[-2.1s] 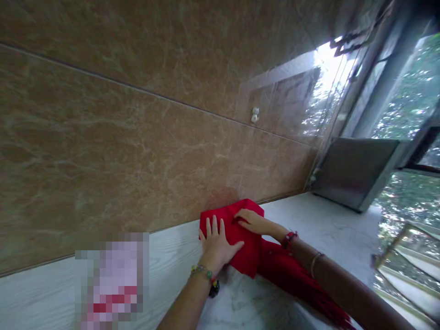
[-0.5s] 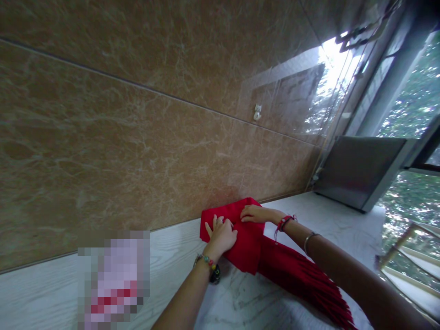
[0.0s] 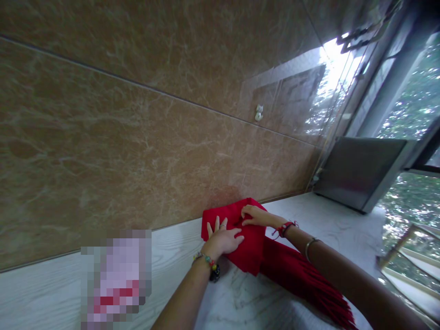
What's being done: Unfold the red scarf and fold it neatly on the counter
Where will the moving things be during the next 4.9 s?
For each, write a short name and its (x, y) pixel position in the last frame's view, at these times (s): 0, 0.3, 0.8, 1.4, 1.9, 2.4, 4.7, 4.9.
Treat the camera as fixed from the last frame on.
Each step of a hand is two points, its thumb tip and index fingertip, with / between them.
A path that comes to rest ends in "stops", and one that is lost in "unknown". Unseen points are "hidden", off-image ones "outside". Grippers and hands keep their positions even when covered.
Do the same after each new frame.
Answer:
right hand: (241, 225)/(242, 221) (240, 221)/(237, 212) (243, 207)/(240, 196) (244, 194)/(240, 184) outside outside unknown

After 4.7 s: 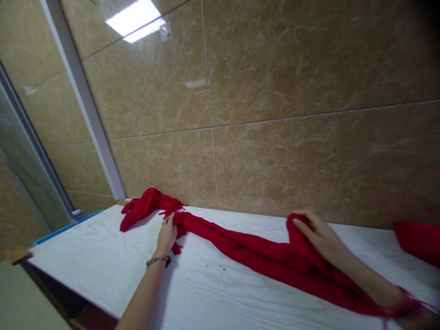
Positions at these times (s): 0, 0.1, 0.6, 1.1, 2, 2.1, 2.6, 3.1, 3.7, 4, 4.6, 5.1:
red fringed scarf: (258, 254) (239, 245) (218, 235) (223, 227) stops
left hand: (173, 224)/(174, 212) (171, 223)/(173, 209) (177, 217)/(172, 203) (199, 222)/(201, 207) unknown
right hand: (293, 218)/(291, 216) (251, 210)/(248, 209) (219, 243)/(221, 222) (243, 227)/(242, 213) outside outside outside outside outside outside outside outside

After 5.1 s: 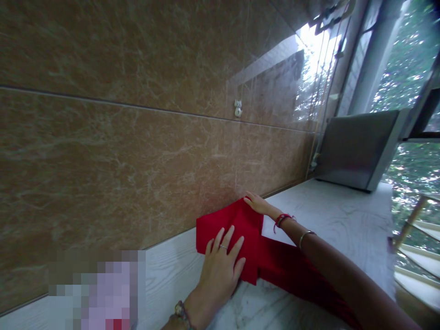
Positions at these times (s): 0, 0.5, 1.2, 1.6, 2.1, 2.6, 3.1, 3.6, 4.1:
left hand: (239, 256)/(241, 235) (227, 295)/(224, 258) outside unknown
right hand: (245, 199)/(244, 193) (245, 211)/(244, 200) outside outside unknown

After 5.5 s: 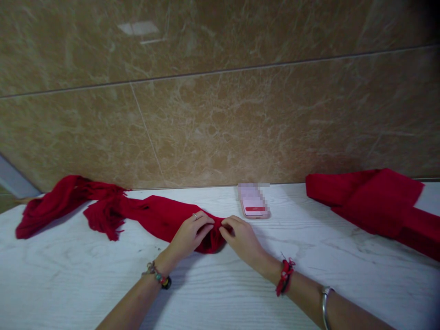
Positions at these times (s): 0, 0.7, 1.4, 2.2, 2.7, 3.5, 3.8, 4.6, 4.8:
red fringed scarf: (165, 217) (162, 210) (173, 213) (193, 211) (195, 218) (196, 217) (199, 210) (212, 226) (214, 227)
left hand: (212, 226)/(215, 226) (194, 215)/(198, 214) (205, 221)/(210, 222) (207, 218)/(209, 214) (234, 206)/(230, 202) (222, 225)/(226, 227) (217, 220)/(220, 221) (216, 212)/(216, 201) (214, 211)/(215, 205)
right hand: (223, 228)/(220, 231) (244, 207)/(243, 211) (254, 200)/(249, 204) (252, 199)/(248, 200) (251, 204)/(246, 200) (236, 206)/(232, 194) (247, 200)/(242, 200) (241, 204)/(235, 204) (244, 202)/(239, 202)

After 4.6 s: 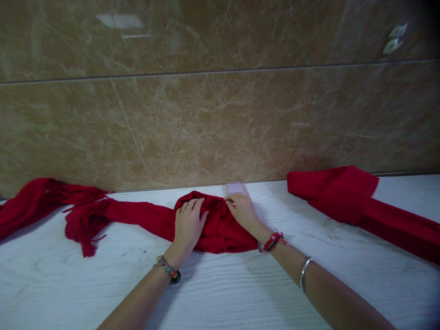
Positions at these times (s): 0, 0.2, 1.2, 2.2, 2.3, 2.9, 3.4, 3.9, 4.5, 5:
red fringed scarf: (199, 225) (201, 225) (206, 226) (202, 222) (204, 223) (204, 228) (210, 227) (202, 234) (205, 247) (206, 247)
left hand: (204, 211)/(204, 200) (202, 210)/(203, 204) (207, 221)/(210, 224) (198, 220)/(199, 223) (200, 222)/(201, 225) (186, 202)/(187, 202) (207, 197)/(206, 200) (197, 217)/(201, 219) (193, 201)/(190, 214) (196, 222)/(197, 221)
right hand: (228, 202)/(223, 203) (231, 200)/(227, 201) (230, 201)/(227, 194) (241, 200)/(239, 194) (243, 200)/(238, 199) (243, 205)/(242, 202) (247, 199)/(241, 198) (242, 211)/(237, 213) (235, 239)/(234, 248) (227, 219)/(222, 219)

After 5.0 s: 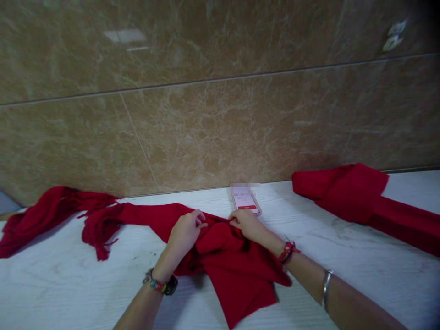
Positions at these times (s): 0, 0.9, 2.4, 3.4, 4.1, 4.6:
red fringed scarf: (213, 249) (224, 248) (230, 247) (232, 244) (232, 246) (230, 239)
left hand: (203, 224)/(204, 223) (200, 216)/(201, 211) (185, 204)/(186, 209) (201, 207)/(203, 213) (203, 211)/(207, 208) (179, 208)/(180, 210)
right hand: (233, 220)/(228, 221) (251, 208)/(248, 206) (255, 205)/(256, 209) (252, 204)/(250, 197) (251, 204)/(249, 205) (270, 197)/(266, 196)

